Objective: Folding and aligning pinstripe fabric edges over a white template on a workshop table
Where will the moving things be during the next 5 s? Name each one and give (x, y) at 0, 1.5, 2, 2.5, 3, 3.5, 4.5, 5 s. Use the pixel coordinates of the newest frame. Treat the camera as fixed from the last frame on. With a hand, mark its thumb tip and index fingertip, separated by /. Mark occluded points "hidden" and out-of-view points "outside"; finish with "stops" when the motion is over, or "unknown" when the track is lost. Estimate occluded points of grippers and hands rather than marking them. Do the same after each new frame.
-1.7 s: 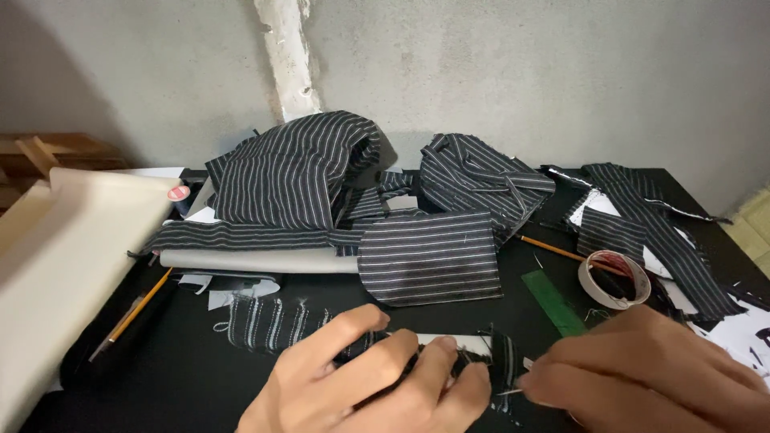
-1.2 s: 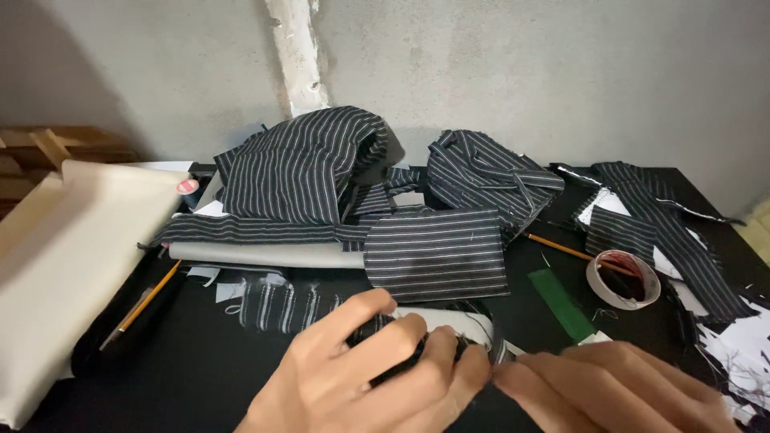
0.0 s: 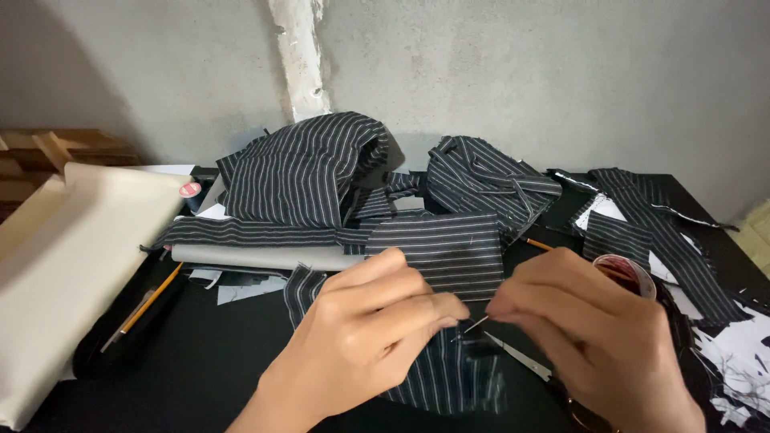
pinstripe fabric piece with white backing: (427, 367) (403, 354) (323, 370) (382, 362) (397, 373) (405, 370) (412, 365) (411, 363)
sewing needle with thread: (475, 325) hidden hidden hidden (436, 303) (444, 292) (445, 281) (445, 298)
left hand: (451, 300)/(460, 314) (408, 272)/(413, 266) (354, 291)/(358, 309) (417, 295)/(419, 289) (431, 316)/(430, 318) (427, 302)/(428, 303) (435, 292)/(435, 299) (422, 282)/(428, 295)

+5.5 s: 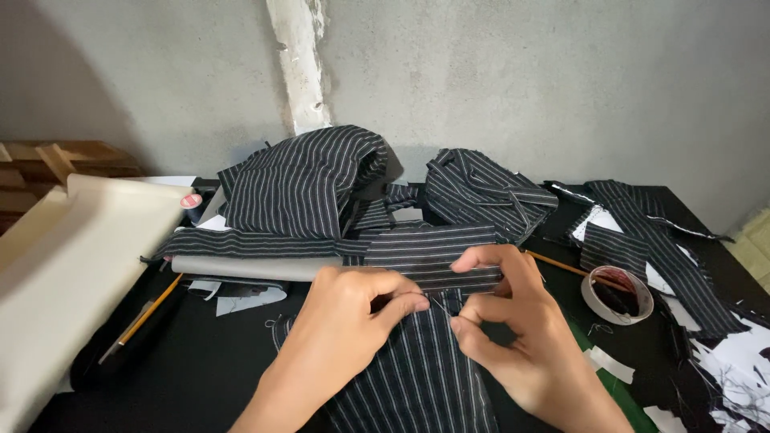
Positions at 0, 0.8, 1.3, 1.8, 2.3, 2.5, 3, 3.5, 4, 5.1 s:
pinstripe fabric piece with white backing: (409, 373) (411, 371) (430, 362) (428, 383) (415, 391) (404, 406) (404, 389) (419, 376) (435, 372) (436, 370)
sewing needle with thread: (442, 307) (438, 304) (464, 338) (513, 256) hidden hidden hidden (456, 281) (476, 281) (473, 281)
left hand: (425, 298)/(428, 309) (421, 296)/(408, 308) (454, 319)/(438, 329) (461, 336)/(444, 341) (441, 323)/(445, 324) (439, 352)/(434, 359) (436, 322)/(436, 322) (441, 310)/(441, 316) (447, 317)/(448, 313) (445, 307)/(456, 260)
right hand: (455, 321)/(477, 354) (448, 312)/(460, 339) (472, 299)/(454, 317) (533, 235)/(519, 247) (673, 206)/(670, 218) (738, 244)/(742, 240) (639, 225)/(628, 195) (464, 337)/(451, 295) (481, 295)/(473, 296) (480, 293)/(472, 298)

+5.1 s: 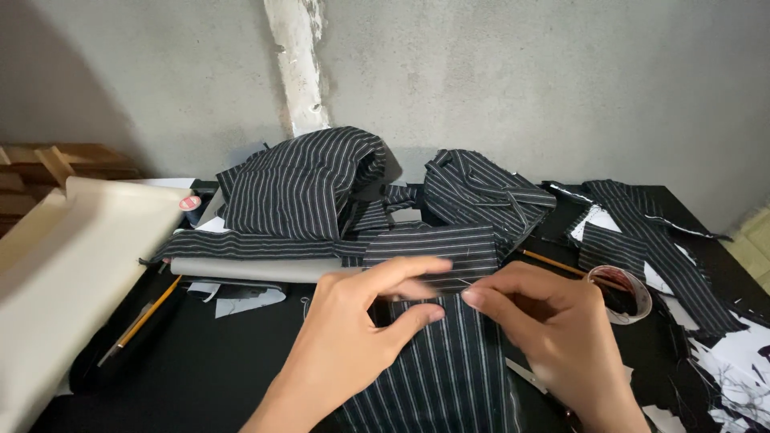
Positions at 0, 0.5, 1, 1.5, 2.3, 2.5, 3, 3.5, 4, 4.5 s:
pinstripe fabric piece with white backing: (427, 373) (432, 374) (400, 311) (378, 315) (384, 324) (385, 325) (387, 307) (426, 355) (417, 367) (416, 381)
sewing needle with thread: (466, 283) (463, 284) (479, 314) (500, 355) (495, 360) (487, 356) (473, 338) (470, 310) (459, 312) hidden
left hand: (437, 309)/(448, 262) (442, 313)/(450, 265) (433, 302)/(445, 307) (430, 367)/(441, 385) (431, 394)/(443, 399) (430, 383)/(443, 398) (462, 356)/(451, 367) (428, 304)/(404, 344) (435, 300)/(396, 333) (426, 309)/(390, 303)
right hand: (472, 295)/(464, 300) (470, 297)/(461, 303) (533, 278)/(504, 264) (565, 331)/(517, 350) (525, 387)/(504, 355) (506, 386)/(501, 345) (503, 359)/(498, 355) (474, 354)/(500, 268) (497, 304)/(463, 294) (432, 315)/(430, 317)

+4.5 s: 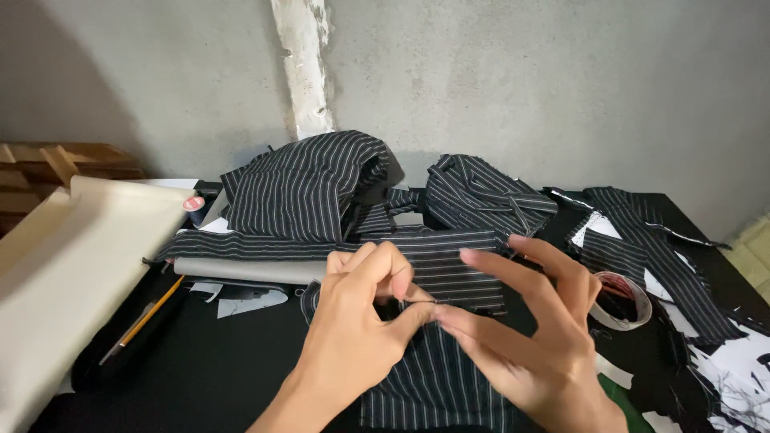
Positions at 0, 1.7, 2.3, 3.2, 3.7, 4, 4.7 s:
pinstripe fabric piece with white backing: (421, 379) (389, 377) (406, 372) (423, 374) (405, 368) stops
sewing needle with thread: hidden hidden (447, 290) (451, 289) (442, 303) (436, 313) (433, 315)
left hand: (431, 309)/(396, 303) (399, 305)/(361, 294) (426, 313)/(420, 307) (431, 310)/(436, 256) (411, 306)/(405, 271) (411, 311)/(374, 295) (408, 312)/(368, 316)

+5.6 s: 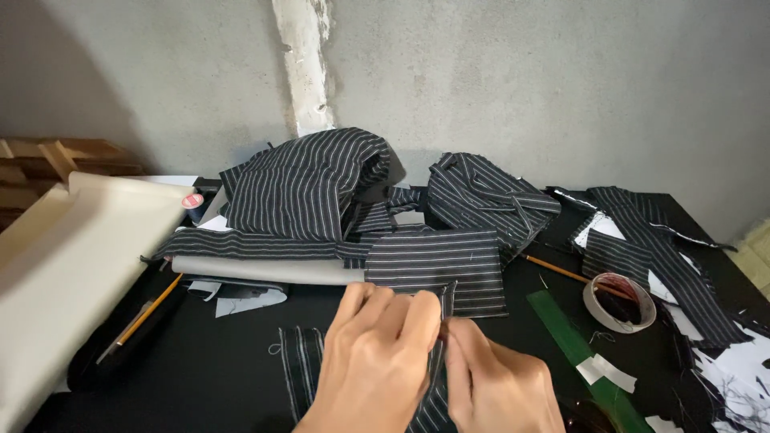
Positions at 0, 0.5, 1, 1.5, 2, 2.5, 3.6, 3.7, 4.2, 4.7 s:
pinstripe fabric piece with white backing: (427, 379) (435, 383) (446, 398) (425, 404) (410, 415) (407, 385) (430, 367) (429, 367) (426, 375) (426, 377)
sewing needle with thread: (459, 331) (473, 348) hidden hidden hidden hidden (469, 284) (467, 276) (441, 305) (438, 308)
left hand: (401, 320)/(418, 347) (403, 324)/(420, 366) (466, 333)/(407, 350) (443, 331)/(368, 332) (432, 351)/(333, 334) (419, 310)/(351, 316) (434, 309)/(437, 278) (431, 310)/(424, 287) (427, 321)/(375, 300) (429, 316)/(355, 297)
right hand: (460, 338)/(453, 345) (484, 308)/(476, 302) (526, 232)/(526, 243) (666, 243)/(667, 245) (682, 266)/(690, 277) (609, 206)/(586, 194) (477, 287)/(467, 299) (483, 284)/(464, 291) (463, 310)/(449, 317) (456, 306)/(448, 310)

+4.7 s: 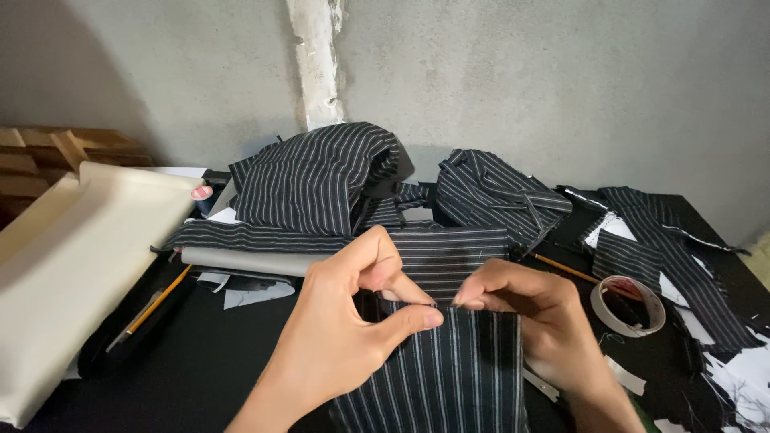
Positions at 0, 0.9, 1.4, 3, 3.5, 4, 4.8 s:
pinstripe fabric piece with white backing: (439, 375) (445, 368) (447, 365) (391, 361) (401, 375) (418, 368) (445, 360)
sewing needle with thread: (450, 306) (445, 297) hidden hidden hidden hidden (488, 272)
left hand: (442, 313)/(368, 291) (436, 301)/(368, 291) (437, 307)/(367, 288) (396, 280)/(341, 281) (414, 302)/(351, 297) (434, 302)/(398, 299) (451, 299)/(457, 255)
right hand: (469, 303)/(460, 307) (462, 307)/(455, 297) (468, 309)/(446, 297) unknown

